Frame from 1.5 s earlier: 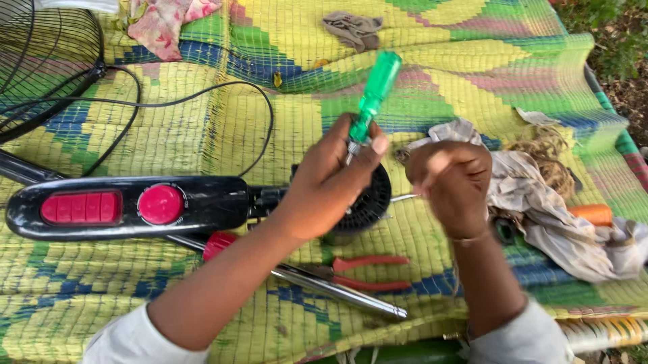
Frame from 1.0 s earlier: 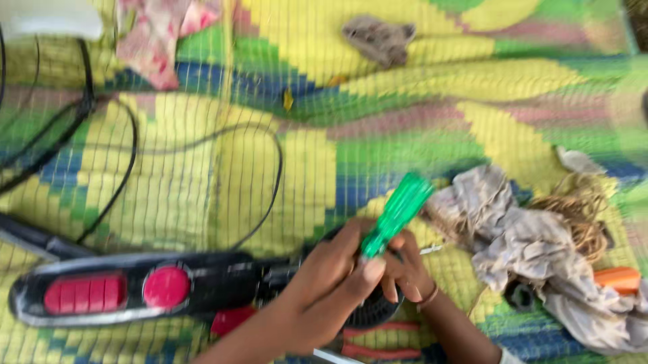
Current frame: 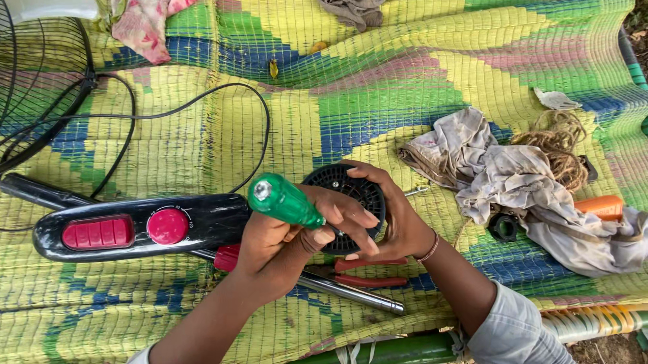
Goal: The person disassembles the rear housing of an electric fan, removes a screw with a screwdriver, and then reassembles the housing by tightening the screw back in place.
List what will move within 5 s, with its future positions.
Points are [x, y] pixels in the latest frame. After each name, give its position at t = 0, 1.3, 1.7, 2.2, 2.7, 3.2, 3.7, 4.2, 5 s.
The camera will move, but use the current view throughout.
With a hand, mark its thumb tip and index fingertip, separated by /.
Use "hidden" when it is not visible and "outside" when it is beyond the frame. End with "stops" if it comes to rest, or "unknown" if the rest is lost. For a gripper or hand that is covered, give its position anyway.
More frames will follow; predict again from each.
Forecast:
green-handled screwdriver: [299, 210] [217, 160] [286, 200] [306, 252] [313, 261] [315, 253] [317, 249] [291, 249] [274, 293]
black fan body with motor housing and pink controls: [223, 220] [273, 230] [212, 231] [219, 227] [219, 230] [224, 231] [222, 231] [209, 232] [227, 233]
left hand: [325, 231]/[337, 215] [247, 177]/[261, 168] [312, 219]/[303, 197] [328, 267]/[336, 196] [318, 258]/[335, 183] [326, 252]/[327, 201] [330, 260]/[334, 188] [303, 282]/[306, 209] [277, 311]/[296, 277]
right hand: [355, 263]/[352, 172] [359, 280]/[351, 177] [356, 279]/[334, 188] [349, 272]/[334, 191] [347, 278]/[336, 189] [340, 271]/[336, 188] [328, 259]/[339, 193] [331, 264]/[339, 201] [337, 251]/[345, 195]

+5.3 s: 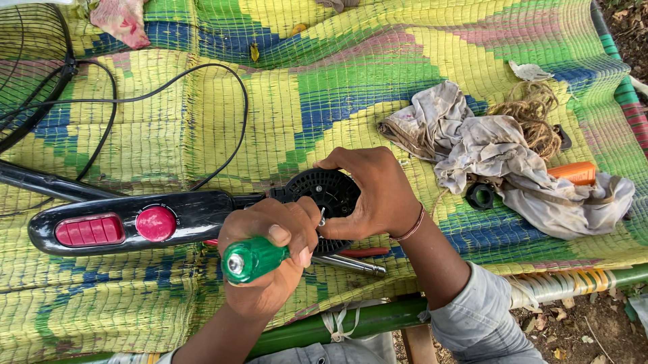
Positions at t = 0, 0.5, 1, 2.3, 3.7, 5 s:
green-handled screwdriver: [258, 255] [308, 282] [346, 272] [293, 224] [344, 259] [406, 244]
black fan body with motor housing and pink controls: [213, 213] [216, 215] [214, 215] [213, 214] [208, 209] [199, 206]
left hand: [257, 272]/[279, 238] [281, 297]/[332, 245] [319, 290]/[339, 242] [295, 243]/[297, 191] [337, 253]/[317, 208] [322, 209]/[323, 183]
right hand: [319, 227]/[326, 171] [315, 220]/[326, 171] [315, 221]/[327, 167] [318, 209]/[328, 163] [311, 215]/[322, 167] [411, 255]/[396, 229]

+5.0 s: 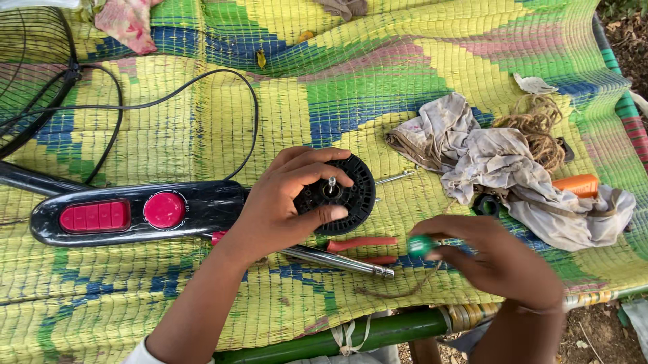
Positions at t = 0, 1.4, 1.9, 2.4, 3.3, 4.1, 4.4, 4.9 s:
green-handled screwdriver: [423, 246] [404, 243] [377, 250] [376, 256] [382, 203] [377, 232] [373, 254] [383, 266]
black fan body with motor housing and pink controls: [221, 207] [213, 207] [212, 210] [212, 214] [213, 216] [218, 221] [223, 208] [220, 220]
left hand: [343, 210]/[345, 185] [341, 213]/[330, 187] [337, 208]/[331, 187] [336, 204]/[332, 188] [336, 201]/[331, 184] [490, 237]/[429, 270] [380, 257]/[388, 257] [422, 244]/[401, 252]
right hand: [429, 256]/[413, 231] [389, 256]/[388, 215] [361, 246]/[351, 217] [355, 262]/[342, 232] [343, 222]/[352, 212] [334, 215]/[362, 207] [347, 201]/[364, 198] [346, 202]/[360, 202]

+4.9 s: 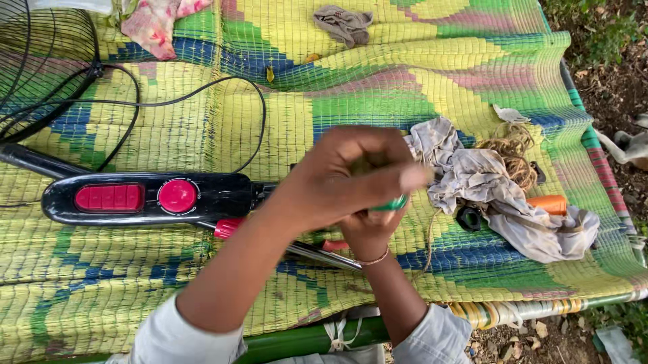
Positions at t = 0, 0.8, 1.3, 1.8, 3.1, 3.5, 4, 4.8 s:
green-handled screwdriver: [385, 203] [349, 147] [328, 136] [399, 159] [365, 130] [381, 142] [400, 142] [432, 109]
black fan body with motor housing and pink controls: [229, 196] [232, 186] [234, 184] [236, 182] [236, 185] [232, 185] [247, 186] [254, 177]
left hand: [418, 179]/[399, 198] [366, 103]/[376, 146] [290, 99]/[334, 109] [430, 130]/[425, 131] [354, 79]/[389, 102] [370, 111]/[378, 148] [397, 102]/[421, 125] [428, 83]/[455, 82]
right hand: [346, 187]/[359, 187] [331, 181]/[337, 175] [330, 184]/[345, 184] [356, 182]/[362, 167] [342, 176]/[355, 177] [346, 182]/[358, 176] [364, 178]/[371, 169] [363, 158]/[368, 155]

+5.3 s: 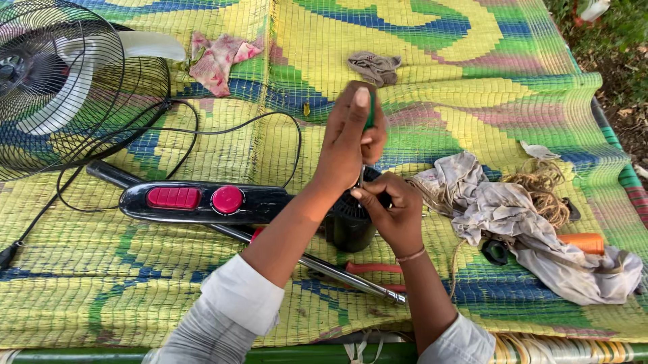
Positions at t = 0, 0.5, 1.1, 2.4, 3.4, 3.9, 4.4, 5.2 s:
green-handled screwdriver: [367, 126] [359, 137] [362, 154] [420, 189] [408, 237] [408, 245] [395, 260] [409, 249]
black fan body with motor housing and pink controls: [266, 204] [263, 202] [250, 202] [259, 208] [256, 208] stops
left hand: [361, 102]/[373, 124] [345, 114]/[386, 119] [371, 127]/[361, 178] [342, 260]/[343, 178] stops
right hand: [357, 191]/[367, 193] [355, 193]/[367, 196] [344, 205]/[362, 208] [411, 197]/[428, 199] [394, 239]/[388, 225] [400, 232]/[395, 216] [376, 247]/[379, 227] [387, 243]/[391, 228]

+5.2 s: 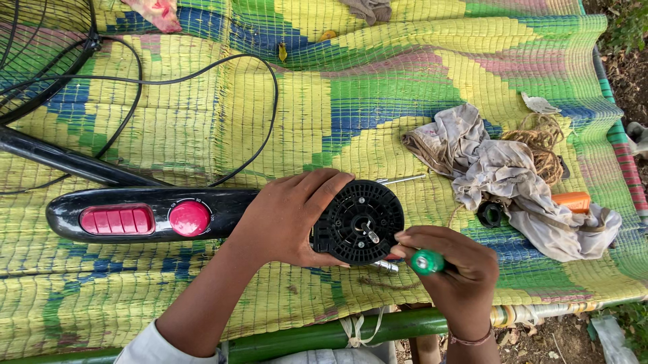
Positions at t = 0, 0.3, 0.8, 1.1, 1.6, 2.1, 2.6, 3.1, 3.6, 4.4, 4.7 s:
green-handled screwdriver: [429, 262] [422, 250] [403, 240] [401, 246] [407, 253] [414, 257] [419, 246] [489, 237] [457, 275] [445, 179] [454, 219]
right hand: [401, 251]/[407, 235] [403, 237]/[402, 222] [414, 247]/[393, 218] [408, 245]/[386, 214] [391, 236]/[384, 217] [393, 240]/[389, 216] [390, 235]/[404, 218] [446, 226]/[452, 224] [429, 234]/[423, 226] [437, 177]/[447, 171] [415, 215]/[420, 208]

